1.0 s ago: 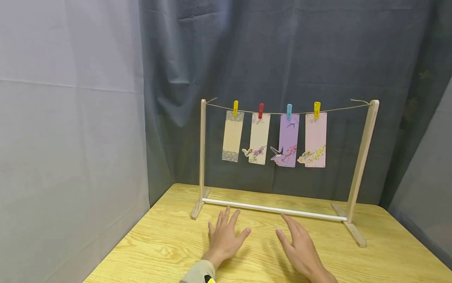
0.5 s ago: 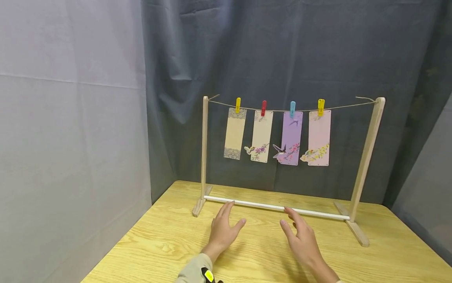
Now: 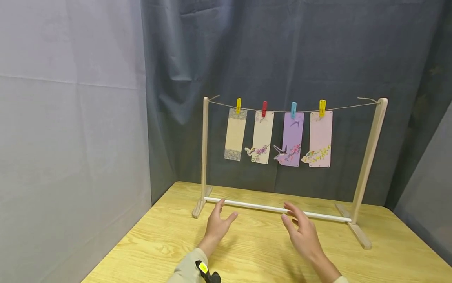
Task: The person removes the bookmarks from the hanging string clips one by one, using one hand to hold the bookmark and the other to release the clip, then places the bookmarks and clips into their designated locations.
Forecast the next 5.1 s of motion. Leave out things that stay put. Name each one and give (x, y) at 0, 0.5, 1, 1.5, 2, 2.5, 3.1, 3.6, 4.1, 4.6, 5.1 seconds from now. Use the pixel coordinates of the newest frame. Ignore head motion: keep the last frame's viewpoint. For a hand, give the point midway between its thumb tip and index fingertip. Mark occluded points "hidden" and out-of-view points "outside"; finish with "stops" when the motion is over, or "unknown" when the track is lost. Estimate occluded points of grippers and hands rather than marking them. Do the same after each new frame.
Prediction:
left hand: (237, 203) (235, 200) (231, 190) (230, 181) (227, 170) (230, 162) (231, 155) stops
right hand: (288, 206) (290, 199) (291, 189) (289, 179) (290, 172) (289, 166) (289, 155) (289, 149) (287, 143) (279, 139) (277, 136)

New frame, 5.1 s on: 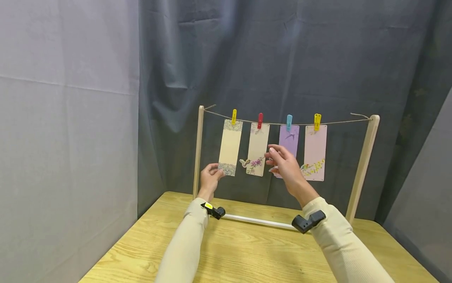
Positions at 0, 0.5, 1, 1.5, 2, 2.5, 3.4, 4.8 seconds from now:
right hand: (275, 147) (269, 140) (264, 135) (261, 132) (254, 123) (241, 114) (241, 116) (247, 113)

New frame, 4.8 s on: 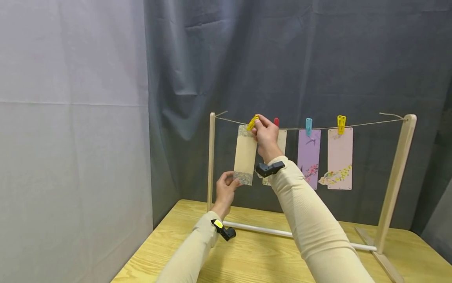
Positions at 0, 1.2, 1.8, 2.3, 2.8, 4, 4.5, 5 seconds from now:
cream bookmark with gray patterned ends: (245, 155) (246, 154) (245, 155) (245, 155) (246, 157) (244, 166) (243, 174) (240, 181)
yellow clothespin: (253, 123) (258, 119) (258, 118) (265, 121) (267, 126) (276, 137) (283, 145) (288, 152)
left hand: (243, 175) (244, 175) (244, 177) (244, 176) (245, 178) (242, 188) (242, 195) (238, 202)
right hand: (262, 117) (268, 115) (269, 114) (275, 117) (276, 120) (283, 131) (290, 138) (294, 146)

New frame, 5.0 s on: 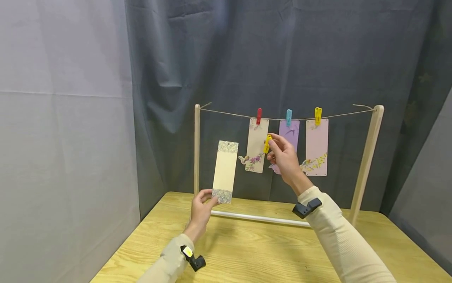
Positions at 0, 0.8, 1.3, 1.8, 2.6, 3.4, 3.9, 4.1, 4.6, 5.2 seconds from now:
cream bookmark with gray patterned ends: (225, 172) (223, 183) (220, 187) (218, 191) (213, 202) (210, 212) (211, 221) (211, 223) (208, 227) (204, 231)
yellow clothespin: (268, 144) (272, 154) (274, 160) (283, 168) (298, 185) (312, 210) (325, 227) (327, 229) (328, 233) (326, 233)
left hand: (223, 192) (220, 203) (218, 207) (216, 210) (210, 220) (207, 230) (206, 238) (206, 241) (203, 245) (203, 247)
right hand: (274, 137) (277, 147) (280, 153) (288, 161) (303, 177) (317, 200) (329, 216) (331, 220) stops

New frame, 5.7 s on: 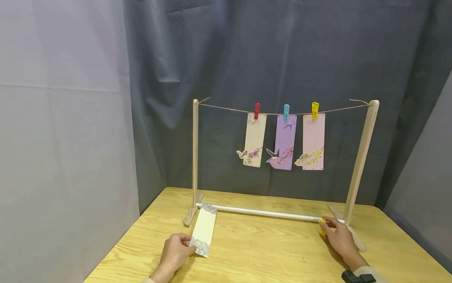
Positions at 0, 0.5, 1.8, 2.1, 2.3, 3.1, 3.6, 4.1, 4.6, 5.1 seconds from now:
right hand: (325, 216) (325, 217) (321, 221) (320, 222) (319, 222) (319, 224) stops

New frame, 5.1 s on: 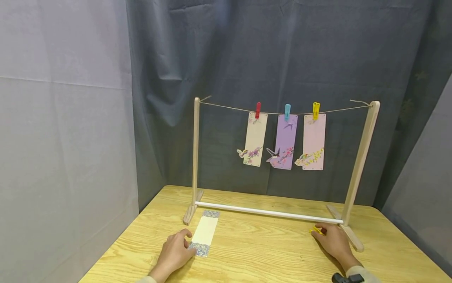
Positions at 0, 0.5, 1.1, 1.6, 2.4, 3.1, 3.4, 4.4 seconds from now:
left hand: (202, 241) (203, 240) (203, 239) (204, 237) (206, 240) (207, 238) (207, 238) (211, 221)
right hand: (317, 227) (317, 226) (319, 222) (320, 217) (320, 216) (320, 216) (319, 212) (319, 194)

